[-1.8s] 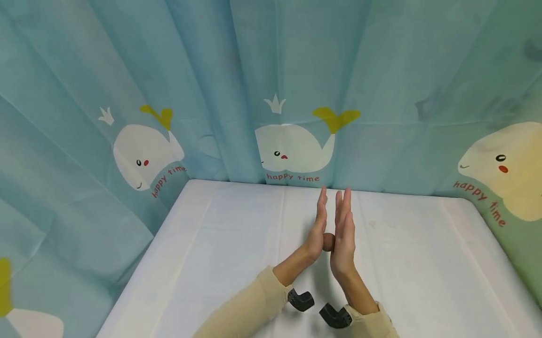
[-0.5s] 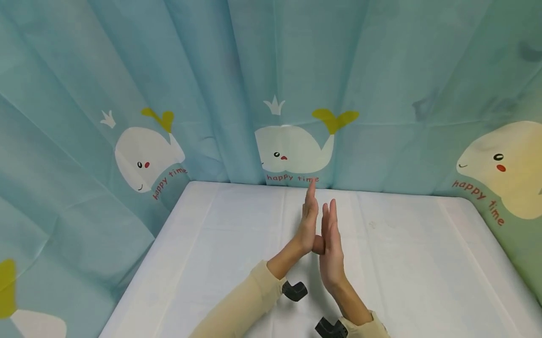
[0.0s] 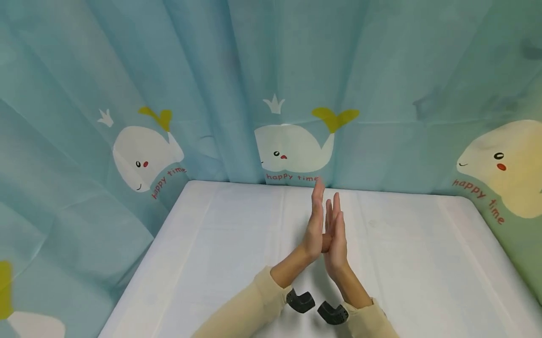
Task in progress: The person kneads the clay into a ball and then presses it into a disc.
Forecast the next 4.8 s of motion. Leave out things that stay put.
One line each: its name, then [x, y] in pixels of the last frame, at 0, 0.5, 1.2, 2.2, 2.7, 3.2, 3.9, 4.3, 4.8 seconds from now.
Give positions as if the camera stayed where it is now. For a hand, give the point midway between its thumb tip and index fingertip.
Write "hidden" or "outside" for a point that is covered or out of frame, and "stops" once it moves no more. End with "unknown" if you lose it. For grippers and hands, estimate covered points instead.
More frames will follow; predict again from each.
left hand: [319, 189] [323, 197] [333, 201] [321, 188] [331, 200] [321, 190] [328, 196] [328, 195] [322, 192]
right hand: [340, 202] [351, 195] [351, 195] [341, 205] [353, 194] [338, 209] [340, 202] stops

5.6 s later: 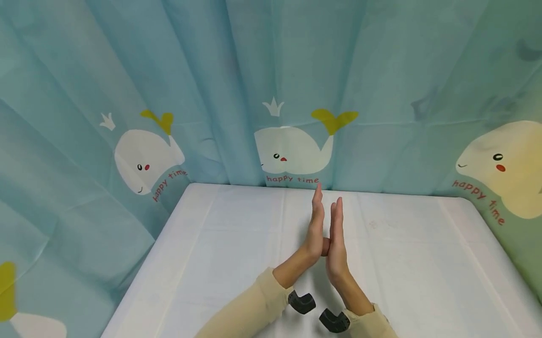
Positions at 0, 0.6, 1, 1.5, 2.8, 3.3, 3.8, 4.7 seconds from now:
left hand: [319, 193] [329, 201] [327, 195] [327, 194] [320, 194] [327, 201] [316, 195] [319, 197]
right hand: [343, 208] [354, 198] [348, 208] [346, 203] [342, 200] [348, 196] [334, 208] [336, 205]

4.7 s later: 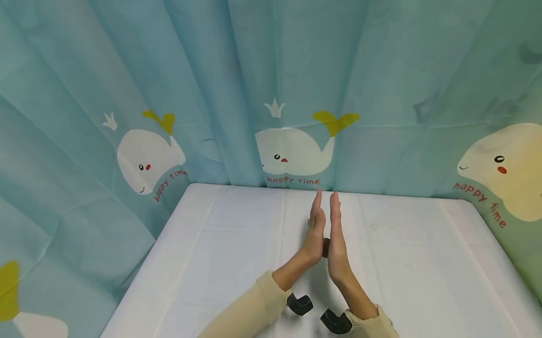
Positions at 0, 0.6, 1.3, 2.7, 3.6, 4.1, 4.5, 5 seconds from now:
brown clay ball: [326, 248] [321, 246] [319, 245] [322, 243] [329, 240] [329, 241] [333, 238] [333, 239]
right hand: [337, 205] [333, 207] [332, 208] [336, 202] [343, 193] [345, 200] [349, 196] [346, 190]

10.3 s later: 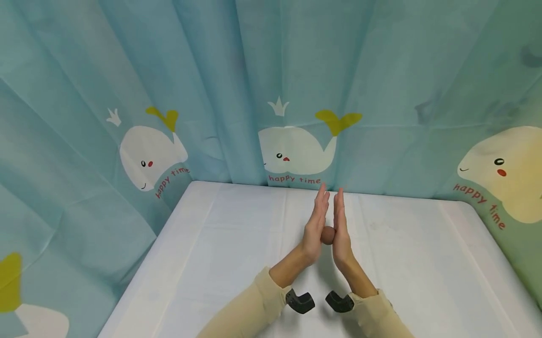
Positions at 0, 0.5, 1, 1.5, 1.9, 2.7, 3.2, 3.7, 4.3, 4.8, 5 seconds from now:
brown clay ball: [328, 235] [333, 234] [328, 238] [326, 239] [333, 239] [340, 239] [327, 239] [327, 239] [331, 238] stops
left hand: [321, 191] [329, 194] [326, 194] [322, 189] [329, 197] [334, 201] [320, 188] [319, 187] [323, 189] [329, 196] [326, 190]
right hand: [342, 199] [352, 189] [347, 198] [343, 202] [358, 190] [362, 187] [345, 201] [342, 201] [348, 198] [355, 189] [349, 198]

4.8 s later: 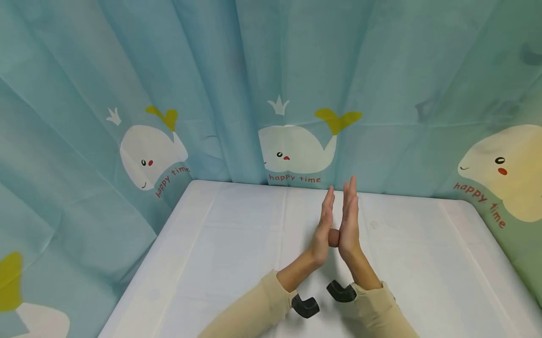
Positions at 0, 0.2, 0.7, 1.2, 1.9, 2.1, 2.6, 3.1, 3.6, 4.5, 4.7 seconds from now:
brown clay ball: [334, 238] [333, 238] [334, 240] [320, 243] [323, 243] [330, 238] [323, 241] [325, 235] [332, 236] [322, 239] [332, 240]
left hand: [329, 195] [326, 189] [330, 197] [312, 185] [317, 189] [325, 197] [318, 188] [315, 188] [327, 194] [317, 185] [328, 196]
right hand: [355, 188] [350, 197] [353, 189] [333, 207] [338, 204] [346, 190] [337, 204] [336, 198] [347, 192] [339, 202] [353, 192]

